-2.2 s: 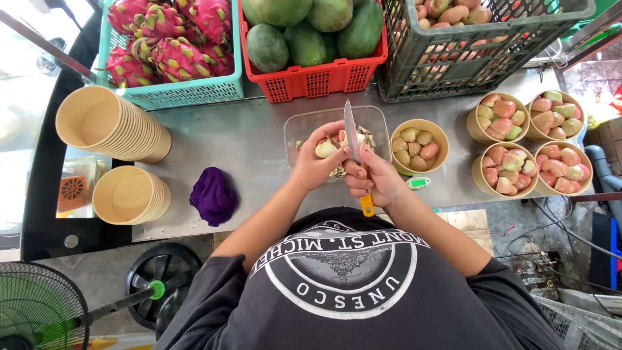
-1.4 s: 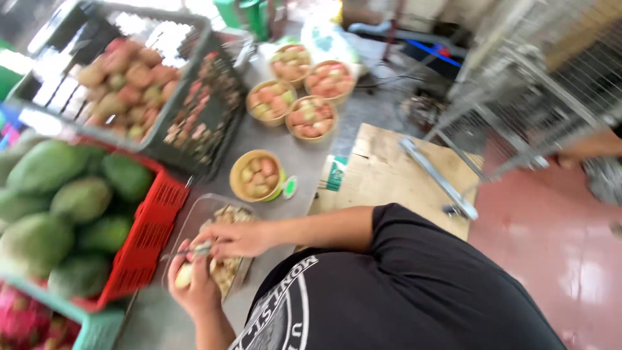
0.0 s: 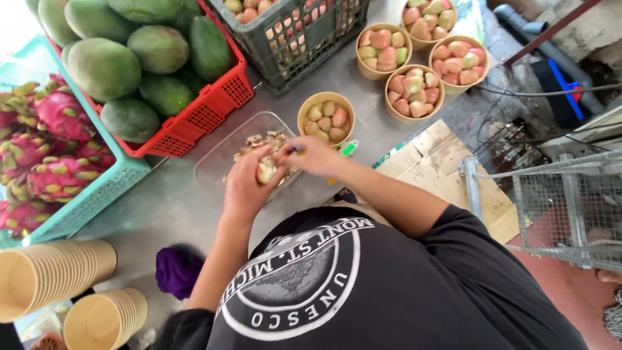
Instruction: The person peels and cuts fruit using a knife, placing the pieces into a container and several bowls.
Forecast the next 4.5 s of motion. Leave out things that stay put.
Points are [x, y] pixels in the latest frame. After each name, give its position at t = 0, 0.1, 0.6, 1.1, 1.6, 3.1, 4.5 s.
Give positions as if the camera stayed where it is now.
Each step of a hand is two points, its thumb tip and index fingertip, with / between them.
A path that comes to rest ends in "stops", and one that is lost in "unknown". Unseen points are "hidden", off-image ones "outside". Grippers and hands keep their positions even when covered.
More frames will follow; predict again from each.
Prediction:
yellow-handled knife: [303, 156] [305, 146] [311, 110] [262, 168] [249, 169] [327, 118] hidden
pink rose apple wedge: [281, 156] [308, 127] [313, 125] hidden hidden hidden hidden
pale rose apple wedge: [264, 171] [260, 161] [255, 162] [248, 164] [234, 178] [314, 115] hidden
left hand: [282, 171]/[266, 149] [282, 160]/[261, 142] [259, 157]/[262, 142] [240, 173]/[236, 148] [226, 188]/[222, 161] [252, 182]/[243, 160] [240, 193]/[233, 169]
right hand: [281, 162]/[278, 157] [311, 136]/[304, 132] [318, 125]/[319, 118] [276, 173]/[256, 154] [247, 172]/[241, 162] [314, 120]/[323, 119] [271, 164]/[256, 143]

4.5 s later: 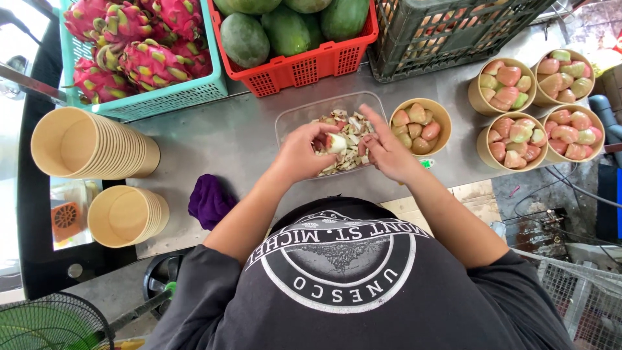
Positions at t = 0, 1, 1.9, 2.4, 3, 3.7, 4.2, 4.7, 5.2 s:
yellow-handled knife: hidden [436, 118] [500, 134] [496, 129] [355, 140] [334, 141] [334, 129] [352, 162] [332, 147]
greenish-pink rose apple: hidden hidden hidden outside [331, 127] [313, 142] [316, 134] [311, 129] [313, 130]
left hand: [334, 157]/[336, 131] [373, 141]/[371, 105] [428, 14]/[434, 7] outside [345, 144]/[328, 106] [331, 156]/[309, 121] [330, 149]/[316, 116] [286, 123]/[314, 118] [326, 135]/[306, 111]
right hand: [368, 141]/[362, 115] [439, 135]/[439, 124] [482, 130]/[477, 125] [502, 118]/[477, 106] [361, 149]/[357, 111] [342, 148]/[335, 128] [341, 131]/[333, 123] [349, 144]/[337, 123] [329, 144]/[324, 120]

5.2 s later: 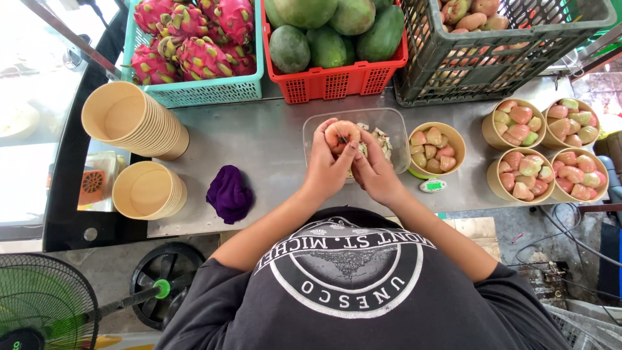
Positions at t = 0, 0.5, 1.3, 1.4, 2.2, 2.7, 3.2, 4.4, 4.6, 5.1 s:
yellow-handled knife: [356, 156] [360, 160] [367, 166] [359, 168] [353, 157] [372, 159] [364, 168] hidden hidden [465, 141]
greenish-pink rose apple: [341, 137] [341, 137] [325, 133] [337, 134] [348, 143] [355, 135] [341, 139] [341, 145] [356, 157] [362, 162]
left hand: [353, 143]/[336, 120] [350, 141]/[346, 130] [299, 118]/[334, 119] [315, 118]/[343, 121] [321, 123]/[354, 131] [353, 153]/[350, 121] [345, 146]/[350, 127] [348, 159]/[339, 137] [363, 170]/[360, 145] [361, 148]/[375, 148]
right hand: [354, 152]/[351, 131] [350, 153]/[351, 130] [368, 155]/[362, 129] [364, 163]/[356, 130] [352, 155]/[354, 128] [380, 142]/[363, 153] [367, 157]/[347, 151] [370, 146]/[364, 129] [362, 159]/[366, 147] [455, 142]/[460, 136]

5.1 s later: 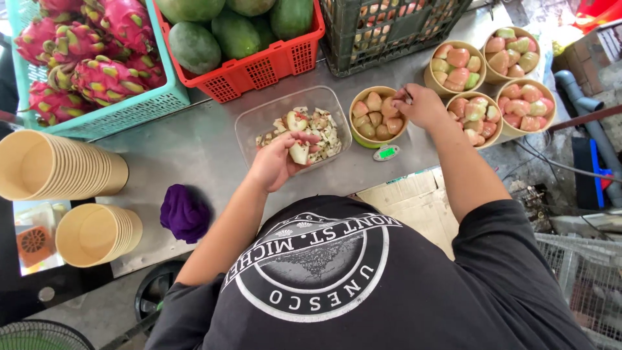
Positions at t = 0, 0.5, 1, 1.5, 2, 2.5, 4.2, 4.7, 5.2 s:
yellow-handled knife: [406, 100] [361, 124] [288, 161] [284, 148] [291, 134] hidden [351, 127] [345, 136] [337, 124]
greenish-pink rose apple: [298, 153] [277, 138] [278, 138] [281, 144] [287, 141] hidden hidden hidden hidden
left hand: [293, 138]/[308, 134] [260, 130]/[269, 106] [254, 128]/[276, 115] [266, 137]/[280, 122] [267, 133]/[282, 118] [270, 135]/[256, 113] [324, 176]/[326, 171] [320, 180]/[323, 169] [315, 163]/[318, 158]
right hand: [397, 104]/[401, 96] [318, 158]/[308, 124] [305, 172]/[292, 140] [295, 157]/[283, 127] [294, 135]/[285, 115] [301, 118]/[291, 102] [402, 72]/[418, 24] unknown

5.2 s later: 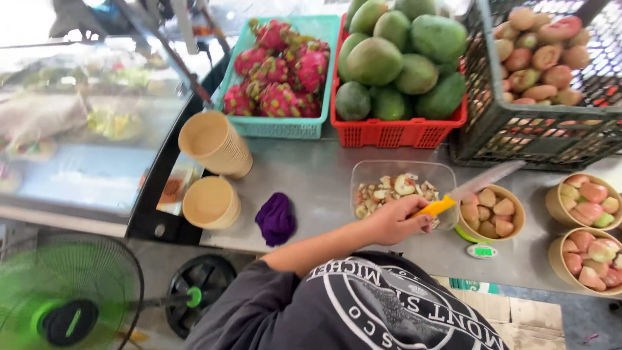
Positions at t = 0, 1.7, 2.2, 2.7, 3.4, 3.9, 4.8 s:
yellow-handled knife: [465, 191] [589, 259] [483, 218] [393, 192] [406, 207] [414, 217] [394, 181]
pink rose apple: hidden hidden [390, 156] [380, 173] [385, 179] [385, 173] [392, 173]
left hand: [430, 214]/[432, 213] [507, 95]/[502, 94] [371, 133]/[396, 136] [359, 160]/[383, 153] [364, 163]/[388, 163] [366, 161]/[387, 164] [400, 171]/[406, 171]

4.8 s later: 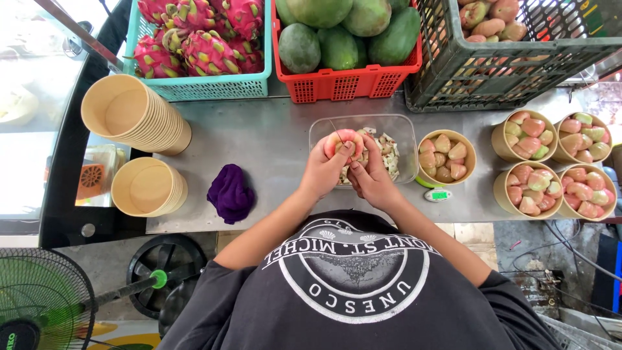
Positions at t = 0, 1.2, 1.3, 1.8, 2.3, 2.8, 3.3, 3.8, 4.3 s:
yellow-handled knife: [346, 152] [362, 169] [358, 169] [352, 154] [366, 165] [362, 159] [378, 152] [408, 167] [431, 160]
pink rose apple: [344, 146] [339, 140] [342, 141] [349, 150] [332, 158] [326, 160] [326, 161] [343, 176] [338, 167]
left hand: [352, 143]/[358, 142] [321, 125]/[350, 124] [321, 127]/[352, 125] [370, 159]/[366, 142] [356, 163]/[355, 132] [354, 165]/[349, 137] [352, 167]/[350, 139] [362, 185]/[354, 153] [345, 169]/[349, 159]
right hand: [352, 163]/[356, 135] [368, 172]/[361, 132] [365, 172]/[359, 132] [356, 161]/[360, 136] [377, 157]/[357, 170] [370, 172]/[369, 139] [382, 153]/[366, 136] [386, 168]/[395, 157] [435, 172]/[437, 165]

